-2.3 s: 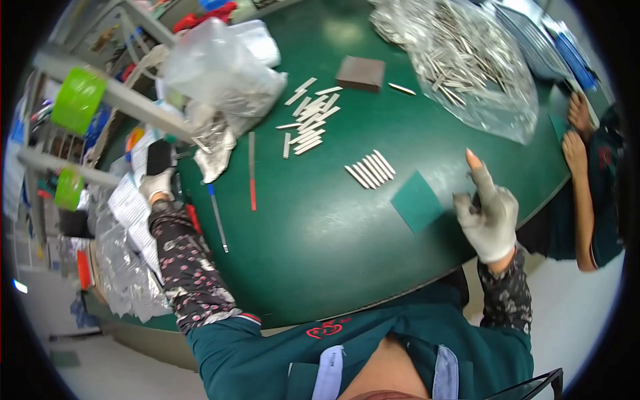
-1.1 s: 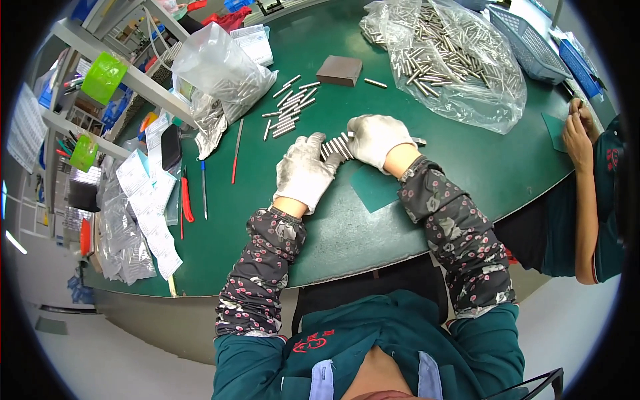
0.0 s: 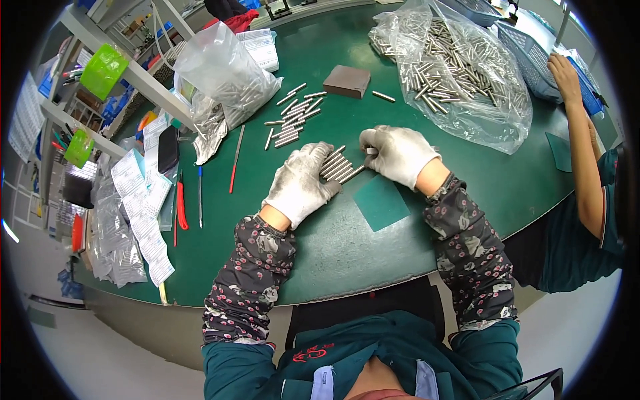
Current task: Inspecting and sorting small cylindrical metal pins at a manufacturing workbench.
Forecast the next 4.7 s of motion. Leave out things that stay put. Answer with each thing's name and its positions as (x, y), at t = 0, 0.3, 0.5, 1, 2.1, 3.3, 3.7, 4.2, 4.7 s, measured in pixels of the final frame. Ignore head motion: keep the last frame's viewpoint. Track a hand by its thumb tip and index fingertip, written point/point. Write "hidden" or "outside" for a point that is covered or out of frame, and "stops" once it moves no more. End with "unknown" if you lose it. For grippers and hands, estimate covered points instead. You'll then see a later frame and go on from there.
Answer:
green square sheet: (381, 203) (381, 203) (381, 203) (381, 203) (377, 201) (368, 175) stops
flat metal scraper blade: (395, 153) (386, 159) (390, 155) (401, 156) (417, 168) (407, 157) (422, 119) (393, 127) (390, 151)
left hand: (333, 186)/(328, 147) (346, 186)/(335, 150) (343, 190)/(346, 159) (343, 170)/(334, 148) (338, 170)/(335, 153) (343, 198)/(348, 158) (349, 200)/(347, 148) (337, 167)/(338, 157) (337, 163)/(339, 157)
right hand: (372, 157)/(370, 151) (357, 165)/(351, 161) (363, 154)/(358, 150) (371, 164)/(377, 164) (381, 193)/(388, 167) (368, 158)/(379, 150) (403, 106)/(396, 101) (400, 97)/(376, 124) (393, 121)/(381, 145)

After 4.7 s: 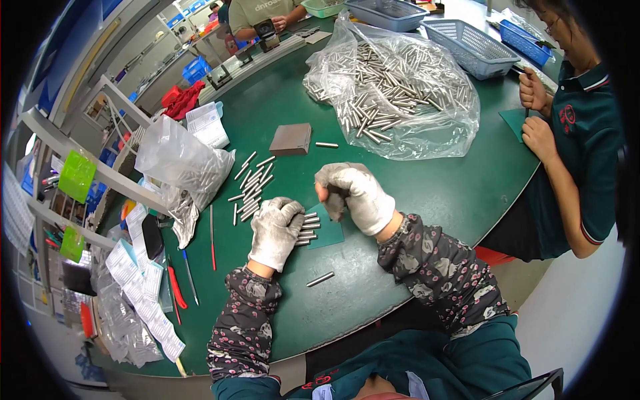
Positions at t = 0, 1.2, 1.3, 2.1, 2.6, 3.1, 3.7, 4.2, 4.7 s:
right hand: (329, 174)/(326, 198) (332, 157)/(331, 190) (334, 155)/(333, 188) (332, 151)/(339, 180) (329, 152)/(339, 182) (332, 153)/(340, 182) (340, 151)/(346, 178) (337, 156)/(346, 184) (339, 156)/(347, 183)

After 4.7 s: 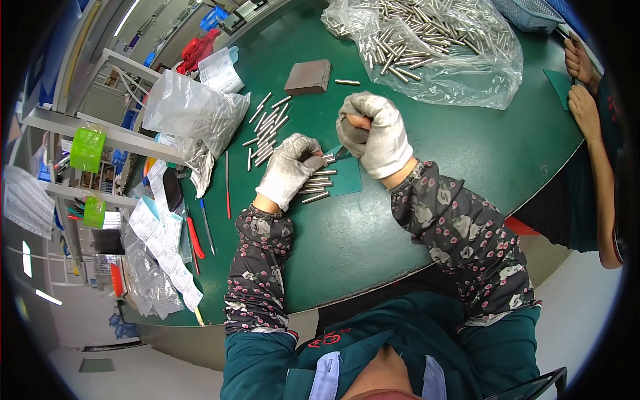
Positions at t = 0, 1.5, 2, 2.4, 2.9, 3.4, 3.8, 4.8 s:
right hand: (358, 96)/(367, 127) (356, 101)/(363, 133) (359, 100)/(366, 131) (353, 103)/(362, 135) (356, 106)/(366, 138) (355, 107)/(365, 139) (352, 109)/(362, 142) (358, 102)/(364, 136)

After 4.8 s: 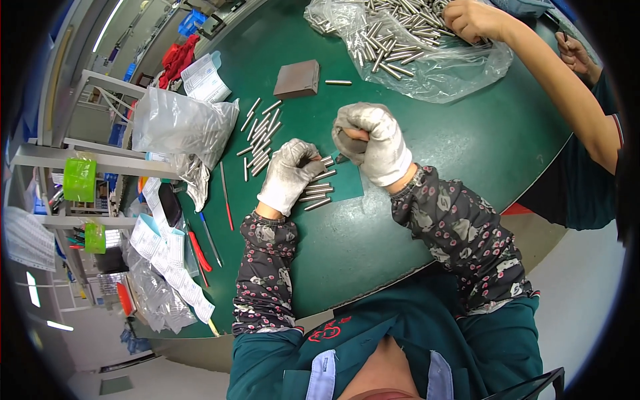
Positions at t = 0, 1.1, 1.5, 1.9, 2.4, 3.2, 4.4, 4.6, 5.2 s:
small bunch of metal pins: (319, 182) (325, 187) (321, 181) (320, 182) (319, 183) hidden (316, 165) (320, 179) (319, 180)
right hand: (354, 108)/(362, 141) (342, 121)/(357, 148) (355, 104)/(369, 137) (356, 103)/(366, 134) (353, 104)/(363, 136) (354, 114)/(360, 146) (287, 204)/(299, 204) (350, 122)/(359, 152) (357, 115)/(362, 147)

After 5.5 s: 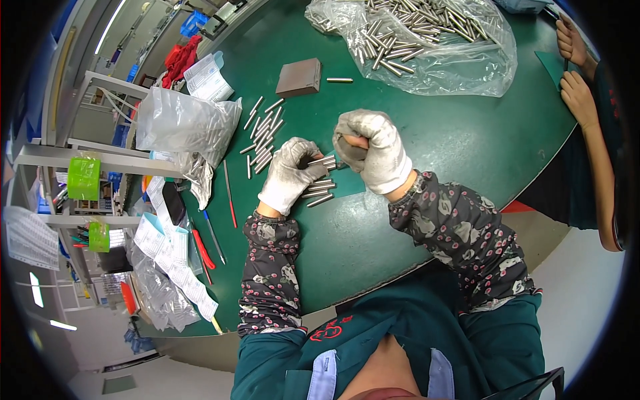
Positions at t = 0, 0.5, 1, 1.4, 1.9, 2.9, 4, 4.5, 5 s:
flat metal scraper blade: (347, 159) (338, 160) (354, 152) (350, 155) (351, 155) (343, 156) (344, 159) (335, 167) (346, 147)
small bunch of metal pins: (322, 178) (322, 178) (321, 176) (319, 174) (322, 190) (322, 182) (323, 182) (323, 185) (279, 160)
left hand: (323, 172)/(316, 155) (327, 170)/(318, 155) (322, 168)/(317, 155) (321, 165)/(315, 150) (315, 183)/(316, 173) (318, 169)/(317, 162) (324, 178)/(318, 167) (326, 177)/(319, 165) (252, 137)/(247, 128)
right hand: (354, 116)/(362, 148) (341, 125)/(343, 154) (366, 102)/(370, 134) (356, 104)/(363, 139) (353, 104)/(360, 139) (355, 111)/(359, 144) (355, 114)/(361, 148) (334, 134)/(329, 152) (353, 103)/(361, 138)

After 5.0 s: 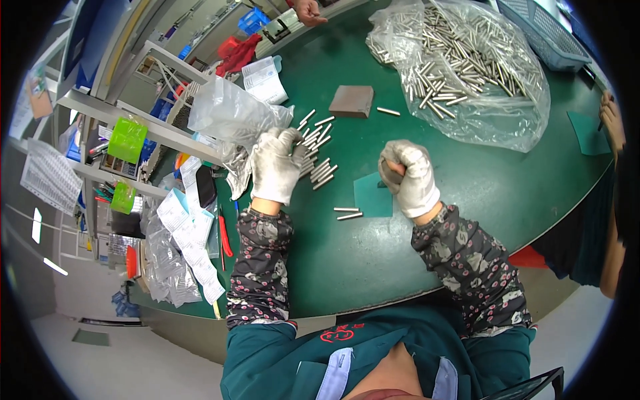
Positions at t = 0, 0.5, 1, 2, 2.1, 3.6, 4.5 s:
single metal pin: hidden (318, 8) (308, 22) (298, 187) (297, 192) (305, 200) (365, 197)
left hand: (302, 149)/(299, 140) (331, 51)/(318, 34) (333, 46)/(319, 28) (309, 189)/(304, 184) (308, 193)/(303, 188) (318, 202)/(308, 198) (363, 202)/(362, 193)
right hand: (400, 141)/(400, 173) (374, 181)/(374, 195) (378, 185)/(375, 201) (387, 161)/(385, 181) (387, 161)/(387, 182) (391, 156)/(399, 187) (405, 143)/(408, 176)

